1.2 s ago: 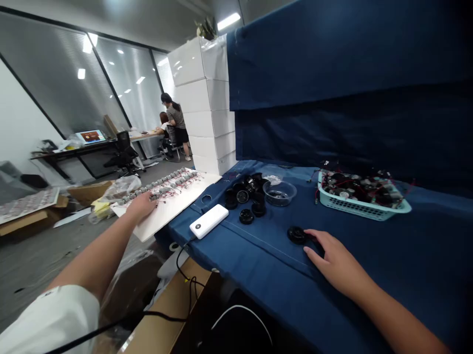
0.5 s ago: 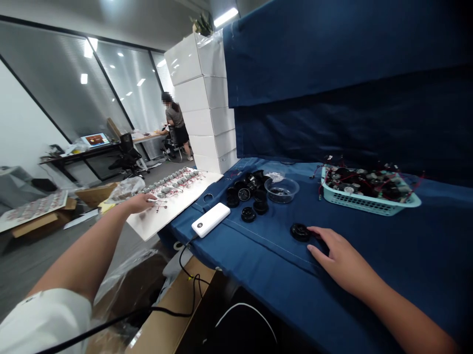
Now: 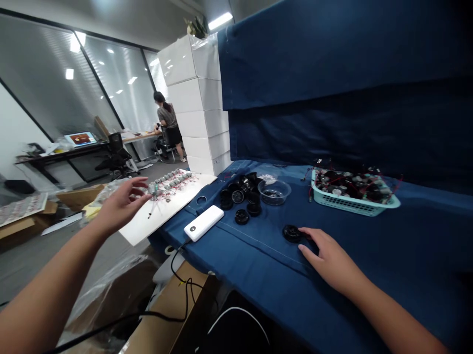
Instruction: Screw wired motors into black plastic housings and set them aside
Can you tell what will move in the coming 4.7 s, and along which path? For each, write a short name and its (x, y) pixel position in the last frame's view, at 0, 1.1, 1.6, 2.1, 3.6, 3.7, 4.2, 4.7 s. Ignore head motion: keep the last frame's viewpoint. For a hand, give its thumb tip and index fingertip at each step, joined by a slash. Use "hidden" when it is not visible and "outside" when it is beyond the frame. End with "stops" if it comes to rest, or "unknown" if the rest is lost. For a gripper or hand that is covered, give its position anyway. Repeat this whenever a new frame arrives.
small silver motor with red and black wires: (153, 189) (300, 236) (302, 240) (304, 242) (304, 239) (304, 233) (302, 221) (306, 220)
left hand: (153, 195)/(148, 181) (295, 233)/(307, 228) (305, 246)/(303, 238) (306, 250)/(300, 242) (303, 243)/(307, 237) (306, 239)/(310, 233) (310, 226)/(307, 223) (313, 227)/(308, 220)
right hand: (301, 243)/(298, 230) (334, 211)/(340, 203) (261, 173)/(264, 171) unknown

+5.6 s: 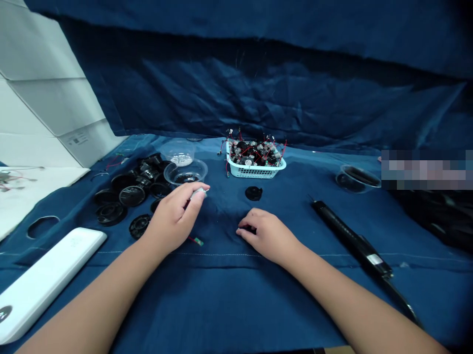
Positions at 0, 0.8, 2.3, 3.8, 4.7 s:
small silver motor with red and black wires: (199, 194) (227, 227) (232, 229) (224, 219) (232, 227)
left hand: (206, 195)/(210, 189) (229, 237)/(228, 227) (234, 239)/(235, 228) (229, 224)/(229, 218) (232, 235)/(235, 228)
right hand: (238, 231)/(238, 228) (245, 231)/(242, 234) (246, 234)/(243, 235) (229, 247)/(226, 249) (243, 231)/(241, 227)

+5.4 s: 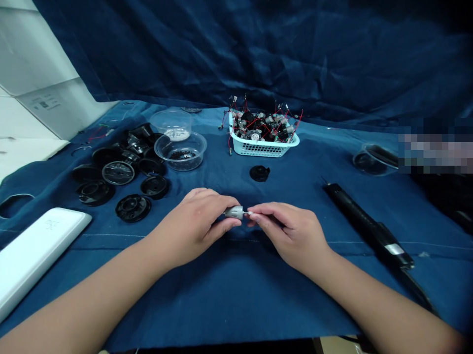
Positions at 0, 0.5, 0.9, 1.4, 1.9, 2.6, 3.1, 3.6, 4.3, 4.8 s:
small silver motor with red and black wires: (235, 212) (237, 214) (240, 220) (242, 223) (237, 214) (237, 213) (238, 215) (242, 222) (242, 219) (240, 216)
right hand: (254, 217)/(248, 215) (256, 220)/(250, 221) (257, 225)/(252, 231) (247, 222)/(252, 231) (253, 221)/(253, 227) (255, 217)/(253, 224) (255, 220)/(251, 226) (255, 224)/(253, 238) (250, 215)/(253, 232) (256, 219)/(249, 216)

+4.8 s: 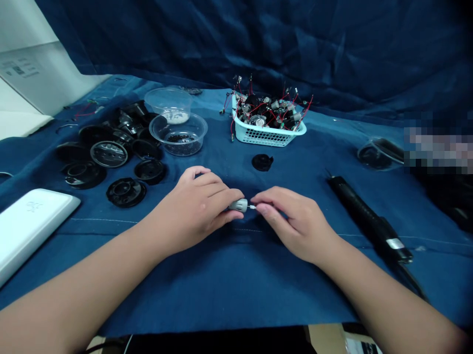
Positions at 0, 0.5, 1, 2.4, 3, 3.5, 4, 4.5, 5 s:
small silver motor with red and black wires: (240, 205) (242, 203) (253, 200) (263, 219) (255, 223) (261, 217) (257, 216) (262, 217) (262, 216)
tiny white plastic gear: (253, 206) hidden hidden hidden hidden (253, 225) hidden hidden hidden
left hand: (239, 213)/(241, 200) (241, 206)/(253, 208) (247, 216)/(246, 201) (252, 228)/(254, 227) (248, 225)/(246, 228) (248, 214)/(255, 219) (252, 219)/(255, 224) (251, 226)/(253, 223) (251, 223)/(251, 222)
right hand: (258, 208)/(251, 205) (244, 217)/(243, 201) (250, 209)/(254, 197) (246, 216)/(265, 232) (250, 214)/(269, 231) (253, 203)/(278, 225) (251, 210)/(273, 228) (246, 215)/(269, 228) (247, 212)/(268, 227)

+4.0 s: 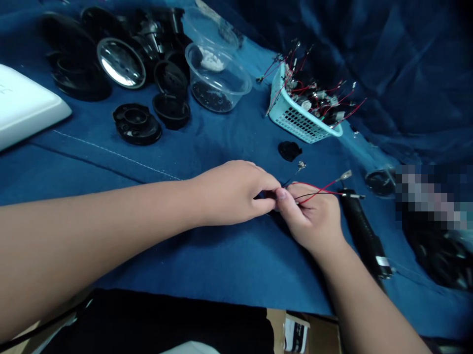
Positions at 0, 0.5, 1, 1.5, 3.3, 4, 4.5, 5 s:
small silver motor with red and black wires: (279, 201) (281, 203) (281, 202) (278, 204) (273, 211) (277, 193) (294, 185) (297, 188)
left hand: (274, 202)/(273, 207) (266, 209)/(267, 206) (266, 206)/(264, 205) (261, 204)/(258, 207) (266, 217)/(261, 219) unknown
right hand: (277, 192)/(290, 216) (269, 196)/(284, 215) (269, 193)/(282, 214) (266, 194)/(277, 215) (257, 207)/(273, 224) (272, 181)/(279, 199) (307, 180)/(285, 199) (301, 185)/(284, 193)

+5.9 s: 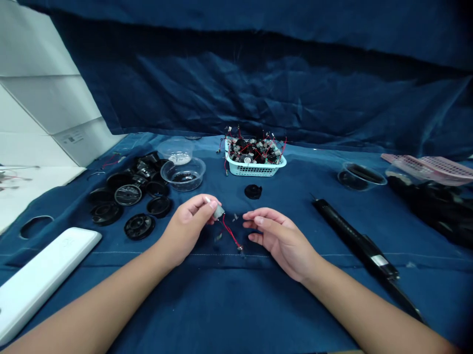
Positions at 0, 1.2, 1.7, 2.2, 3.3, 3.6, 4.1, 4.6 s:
small silver motor with red and black wires: (217, 211) (202, 194) (219, 220) (216, 231) (232, 220) stops
round black plastic housing: (253, 192) (253, 192) (254, 193) (259, 211) (249, 219) (246, 221) stops
tiny white plastic gear: (208, 200) hidden hidden (226, 232) (241, 219) hidden hidden hidden
left hand: (218, 200)/(221, 207) (201, 187)/(208, 189) (219, 213)/(221, 201) (218, 230)/(222, 218) (232, 229)/(233, 217) (232, 229)/(233, 216) (235, 229)/(234, 218) (236, 232)/(234, 223)
right hand: (256, 218)/(250, 216) (256, 211)/(254, 211) (250, 200)/(250, 188) (259, 220)/(252, 200) (251, 230)/(241, 203) (253, 232)/(240, 209) (252, 235)/(248, 201) (246, 244)/(245, 208)

